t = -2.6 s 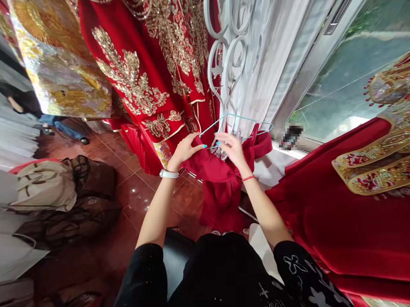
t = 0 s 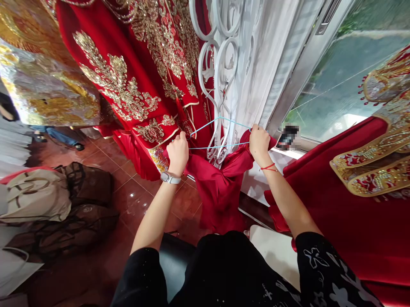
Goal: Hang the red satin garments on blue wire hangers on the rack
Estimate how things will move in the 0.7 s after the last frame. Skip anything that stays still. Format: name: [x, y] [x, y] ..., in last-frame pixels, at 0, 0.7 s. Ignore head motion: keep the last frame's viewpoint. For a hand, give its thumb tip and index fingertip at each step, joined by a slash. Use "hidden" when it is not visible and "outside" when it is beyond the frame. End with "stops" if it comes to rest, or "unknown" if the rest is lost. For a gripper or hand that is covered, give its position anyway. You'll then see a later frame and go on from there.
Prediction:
blue wire hanger: [220, 135] [202, 129]
left hand: [182, 141]/[184, 136] [176, 164]/[179, 162]
right hand: [256, 131]/[250, 129] [254, 149]/[253, 151]

